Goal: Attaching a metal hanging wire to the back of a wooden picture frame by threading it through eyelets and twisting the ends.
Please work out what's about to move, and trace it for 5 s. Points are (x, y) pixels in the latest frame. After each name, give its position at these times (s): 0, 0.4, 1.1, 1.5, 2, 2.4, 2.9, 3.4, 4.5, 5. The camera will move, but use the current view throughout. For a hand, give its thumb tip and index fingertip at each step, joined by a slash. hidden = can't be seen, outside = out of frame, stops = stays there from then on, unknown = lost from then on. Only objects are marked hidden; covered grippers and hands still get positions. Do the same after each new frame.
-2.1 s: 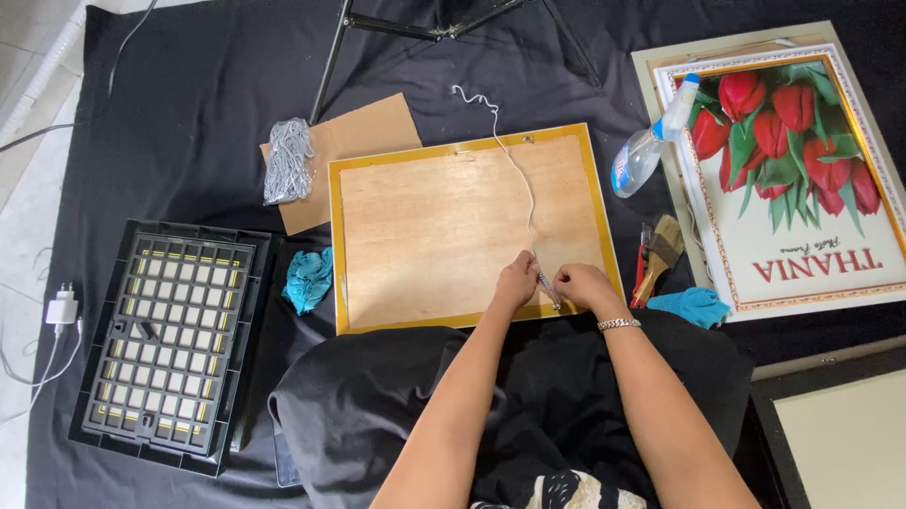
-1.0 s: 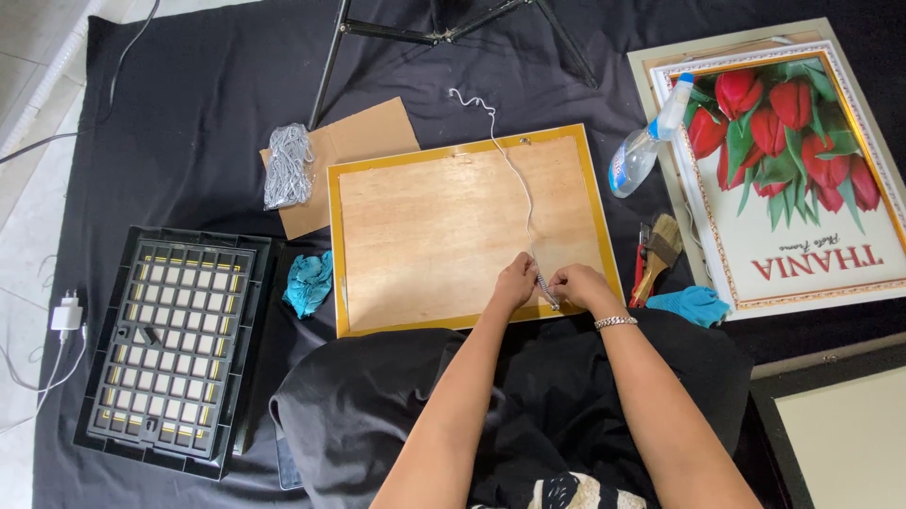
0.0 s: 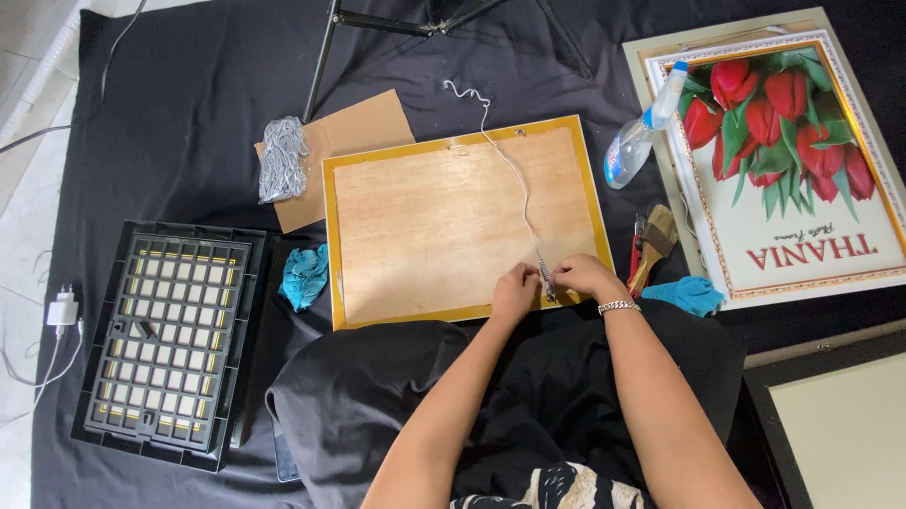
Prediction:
left hand: (536, 277)/(537, 275) (546, 293)/(538, 283) (542, 291)/(539, 287) (549, 292)/(545, 287) (546, 293)/(548, 290) (562, 300)/(544, 285) (543, 284)/(539, 284) (540, 280)/(537, 277) (532, 241)/(530, 241) (535, 237)/(534, 238)

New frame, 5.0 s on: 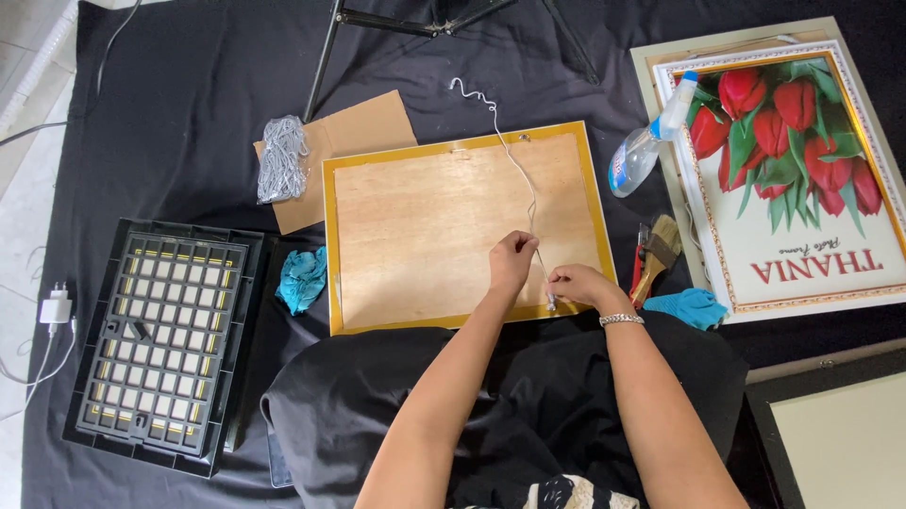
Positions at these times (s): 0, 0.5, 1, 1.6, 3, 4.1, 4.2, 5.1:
wooden picture frame with yellow border: (466, 229) (475, 231) (483, 241) (490, 228) (460, 253) (444, 272) (451, 268) (468, 244)
silver hanging wire: (529, 182) (543, 192) (543, 192) (543, 192) (543, 192) (493, 251) (492, 257) (460, 266)
left hand: (535, 243)/(534, 244) (364, 262)/(347, 254) (371, 289)/(347, 294) (358, 267)/(348, 259) (451, 315)/(447, 319) (415, 351)/(411, 335) (398, 339)/(399, 332) (373, 224)/(369, 214)
right hand: (549, 292)/(548, 289) (597, 245)/(618, 238) (594, 252)/(629, 246) (608, 247)/(642, 253) (576, 312)/(601, 317) (530, 180)/(571, 188) (552, 193)/(581, 203) (539, 276)/(553, 278)

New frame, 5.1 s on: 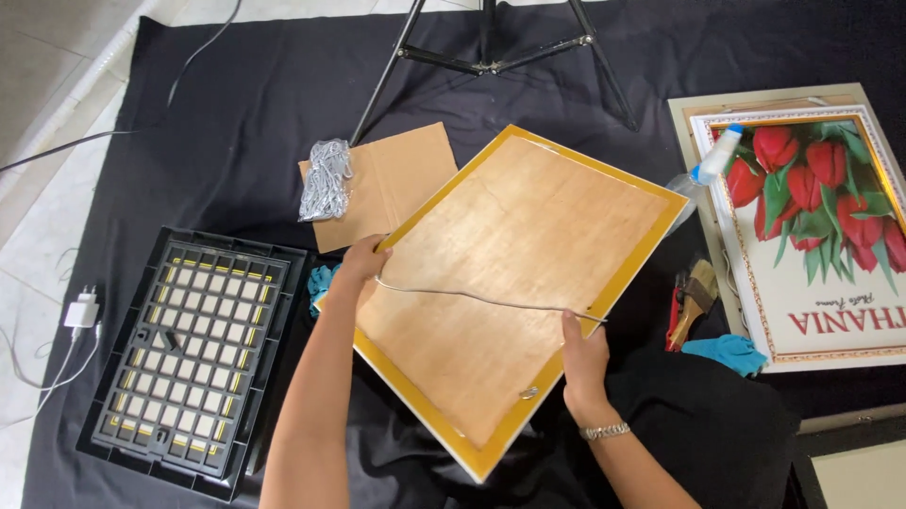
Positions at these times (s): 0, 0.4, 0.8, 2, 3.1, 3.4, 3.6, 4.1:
wooden picture frame with yellow border: (503, 280) (486, 284) (503, 275) (507, 258) (526, 261) stops
silver hanging wire: (486, 300) (467, 318) (477, 306) (464, 260) (485, 272) (488, 275) (464, 297) (406, 315)
left hand: (392, 251)/(388, 241) (384, 236)/(388, 229) (419, 213)/(424, 204) (392, 315)/(369, 321) (414, 316)/(394, 314) (414, 317)/(388, 315) (407, 320)/(384, 320) (387, 304)/(391, 305)
right hand: (564, 315)/(575, 318) (532, 358)/(526, 368) (532, 361)/(525, 363) (508, 315)/(501, 326) (523, 346)/(532, 349) (522, 329)/(522, 325) (481, 341)/(479, 332) (493, 372)/(492, 383)

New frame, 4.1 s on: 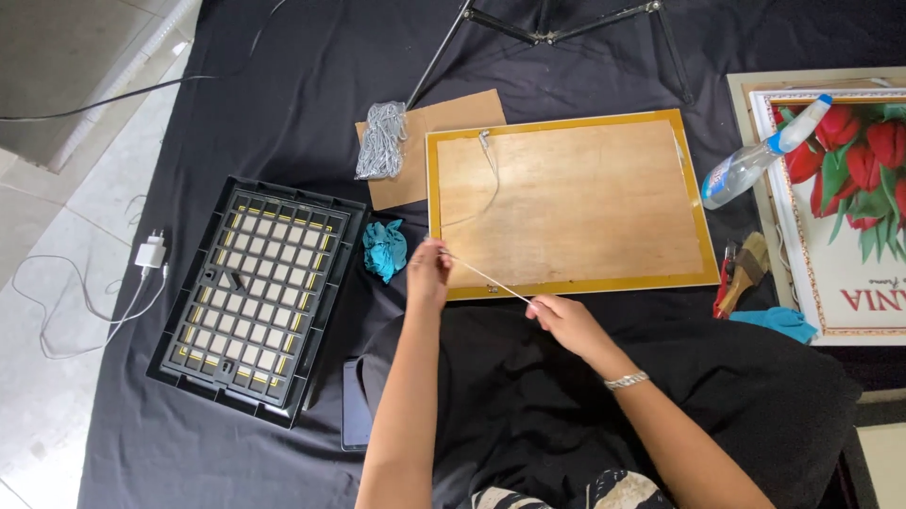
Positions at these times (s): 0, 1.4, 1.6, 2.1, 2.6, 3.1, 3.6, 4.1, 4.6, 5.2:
silver hanging wire: (453, 254) (506, 245) (505, 246) (504, 246) (503, 244) (475, 229) (498, 256) (502, 249) (497, 231) (485, 233)
left hand: (437, 243)/(441, 242) (487, 300)/(487, 289) (487, 299)/(487, 290) (490, 300)/(489, 291) (485, 287)/(481, 286) (468, 245)/(471, 240) (508, 292)/(493, 283) (490, 281)/(493, 281) (493, 261)/(488, 261) (494, 251)/(473, 253)
right hand: (536, 306)/(533, 318) (500, 293)/(505, 293) (498, 294)/(506, 295) (494, 296)/(505, 296) (501, 297)/(503, 287) (496, 259)/(496, 258) (599, 205)/(598, 208) (504, 283)/(506, 279) (506, 296)/(509, 292) (505, 269)/(509, 268)

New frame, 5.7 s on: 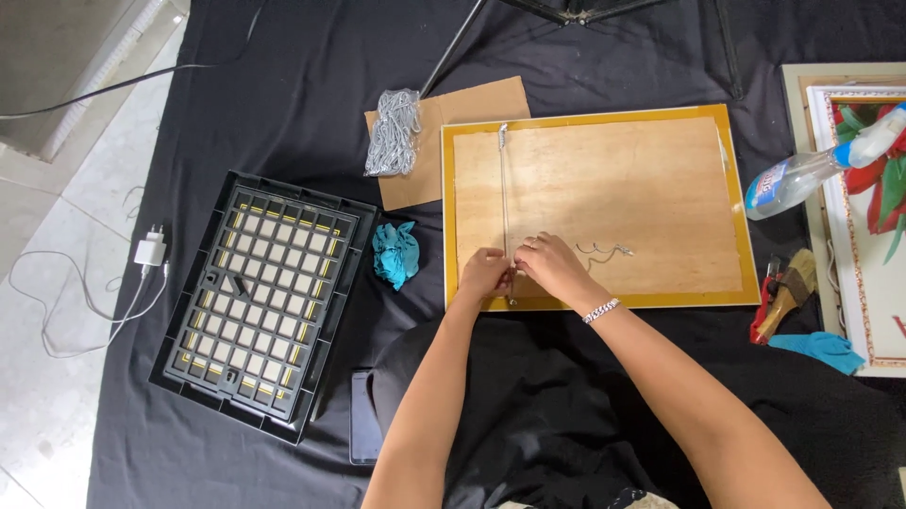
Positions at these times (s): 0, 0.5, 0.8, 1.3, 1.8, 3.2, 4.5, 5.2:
left hand: (512, 264)/(506, 257) (515, 280)/(511, 274) (515, 268)/(513, 264) (523, 278)/(517, 277) (522, 272)/(516, 267) (514, 270)/(513, 266) stops
right hand: (521, 266)/(525, 263) (510, 257)/(516, 256) (507, 252)/(515, 252) (519, 253)/(520, 254) (517, 243)/(520, 246) (517, 274)/(520, 269) (518, 277)/(512, 274) (516, 282)/(519, 281)

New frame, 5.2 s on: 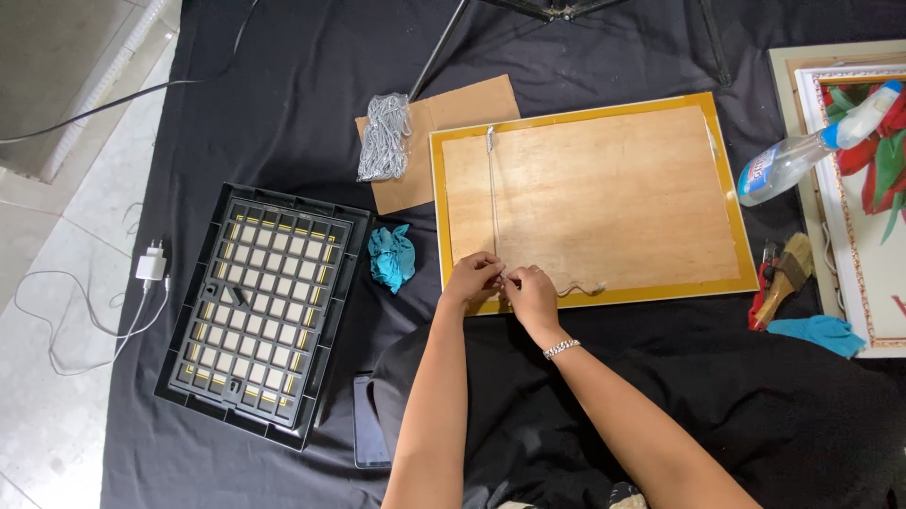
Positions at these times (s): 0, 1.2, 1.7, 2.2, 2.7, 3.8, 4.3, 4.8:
right hand: (507, 283)/(510, 281) (508, 277)/(508, 272) (506, 268)/(509, 267) (505, 267)/(510, 268) (493, 288)/(502, 282) (548, 252)/(549, 259) (509, 273)/(512, 269) (507, 272)/(513, 272)

